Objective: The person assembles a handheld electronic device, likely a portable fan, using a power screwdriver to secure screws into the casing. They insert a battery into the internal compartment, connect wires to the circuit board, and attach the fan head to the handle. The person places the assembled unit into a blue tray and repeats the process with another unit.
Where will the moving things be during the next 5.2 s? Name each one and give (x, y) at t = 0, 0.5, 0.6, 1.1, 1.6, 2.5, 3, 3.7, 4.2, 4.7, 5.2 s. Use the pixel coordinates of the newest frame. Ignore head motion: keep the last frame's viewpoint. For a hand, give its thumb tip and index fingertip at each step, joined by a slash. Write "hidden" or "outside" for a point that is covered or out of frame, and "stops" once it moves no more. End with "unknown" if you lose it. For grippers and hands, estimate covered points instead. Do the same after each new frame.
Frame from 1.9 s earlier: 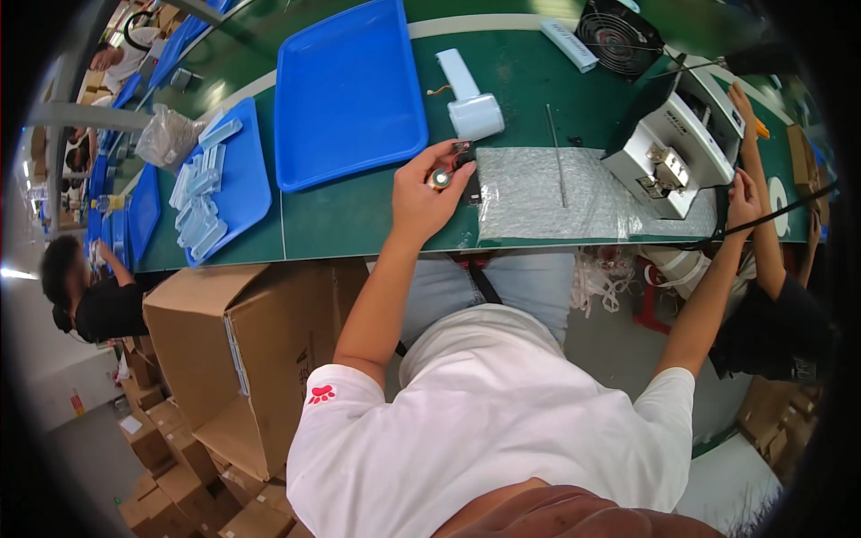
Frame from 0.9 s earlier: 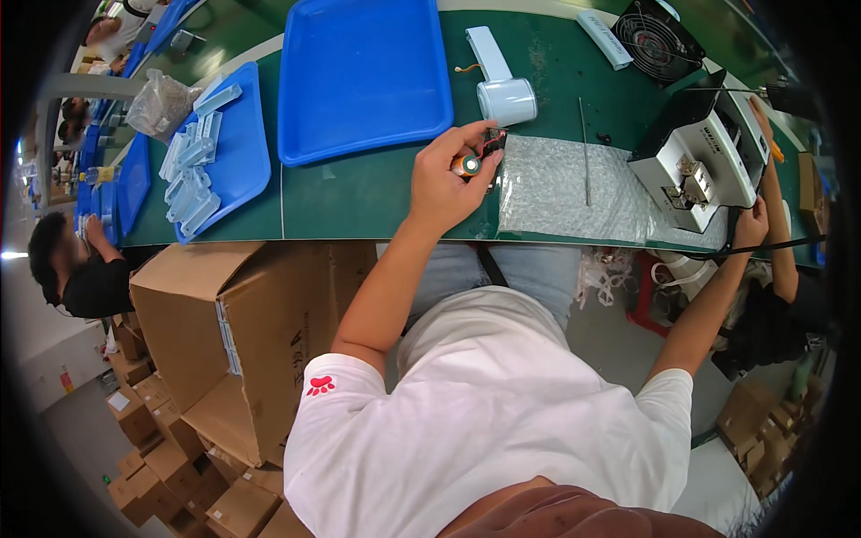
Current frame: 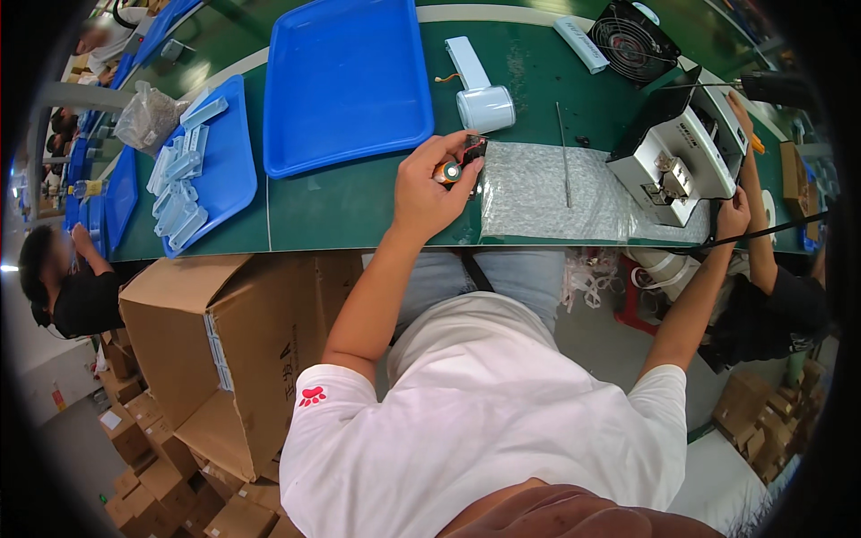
orange battery with wired circuit board: (453, 168) (438, 166) (433, 166) (429, 157) (437, 160) (436, 176) (433, 176) (430, 186) (440, 191) (422, 179) (402, 151)
narrow black circuit board: hidden hidden hidden (805, 229) (521, 197) (486, 174) (496, 189) (481, 185) (485, 179) (455, 149) (429, 113)
left hand: (475, 163)/(472, 137) (459, 160)/(458, 131) (453, 159)/(454, 129) (454, 152)/(449, 127) (466, 153)/(457, 132) (458, 174)/(446, 149) (456, 173)/(446, 151) (457, 177)/(454, 157) (463, 182)/(457, 164) (450, 166)/(437, 153) (426, 131)/(411, 119)
right hand: (729, 185)/(729, 179) (760, 203)/(761, 198) (784, 209)/(788, 210) (797, 233)/(797, 227) (544, 188)/(541, 176) (517, 163)/(516, 147) (506, 164)/(501, 151) (502, 169)/(492, 152) (504, 168)/(493, 152) (464, 82)/(458, 65) (460, 97)/(453, 86)

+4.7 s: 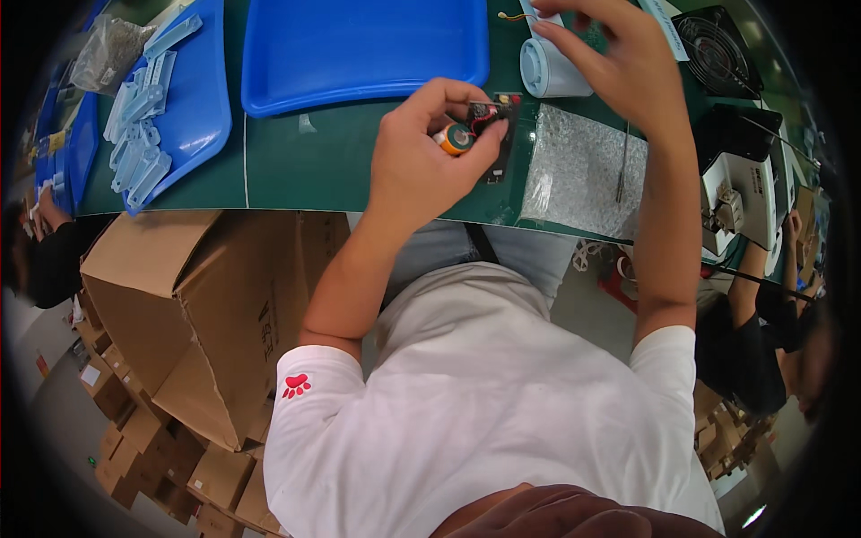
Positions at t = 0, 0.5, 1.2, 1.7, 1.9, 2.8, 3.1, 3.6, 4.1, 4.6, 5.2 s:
orange battery with wired circuit board: (456, 137) (437, 98) (452, 92) (451, 94) (453, 94) (442, 97) (466, 94) (468, 102) (464, 115) (389, 158) (422, 146)
narrow black circuit board: (507, 108) (484, 55) (500, 50) (499, 52) (500, 52) (497, 77) (497, 78) (505, 70) (505, 68) (480, 94) (478, 102)
light blue handheld fan body: (553, 62) (546, 76) (553, 85) (559, 83) (559, 81) (552, 85) (557, 86) (562, 82) (557, 90) (552, 88) (551, 86)
left hand: (497, 128)/(482, 107) (476, 77)/(457, 57) (489, 73)/(469, 49) (488, 75)/(470, 51) (489, 74)/(472, 50) (465, 80)/(462, 52) (480, 77)/(464, 53) (514, 101)/(487, 65) (496, 113)/(480, 78) (429, 149)/(414, 127) (448, 137)/(433, 120)
right hand: (542, 30)/(538, 6) (529, 45)/(523, 30) (529, 58)/(531, 44) (530, 56)/(533, 26) (530, 53)/(534, 32) (530, 68)/(521, 52) (525, 61)/(534, 50) (526, 61)/(544, 57) (528, 62)/(539, 55) (529, 71)/(529, 58) (532, 73)/(522, 55)

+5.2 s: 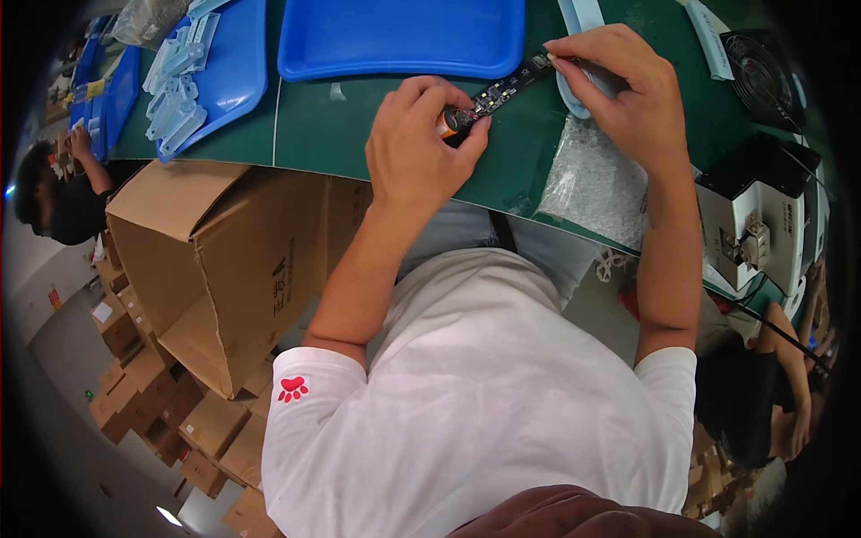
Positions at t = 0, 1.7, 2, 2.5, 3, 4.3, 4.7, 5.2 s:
orange battery with wired circuit board: (449, 125) (476, 101) (475, 96) (482, 96) (449, 109) (481, 115) (506, 91) (525, 102)
narrow black circuit board: (509, 87) (498, 72) (496, 70) (504, 69) (517, 67) (508, 51) hidden hidden
light blue handheld fan body: (584, 81) (578, 85) (585, 77) (589, 78) (572, 84) (568, 93) (561, 96) (572, 91)
left hand: (477, 120)/(462, 101) (508, 80)/(483, 82) (510, 80)/(487, 82) (519, 83)/(491, 80) (494, 116)/(475, 52) (523, 96)/(499, 50) (517, 87)/(516, 55) (521, 115)/(565, 70)
right hand: (566, 65)/(555, 45) (548, 66)/(548, 50) (549, 54)/(552, 33) (551, 58)/(557, 27) (548, 71)/(536, 56) (539, 78)/(530, 61) (543, 82)/(535, 67) (589, 58)/(575, 41)

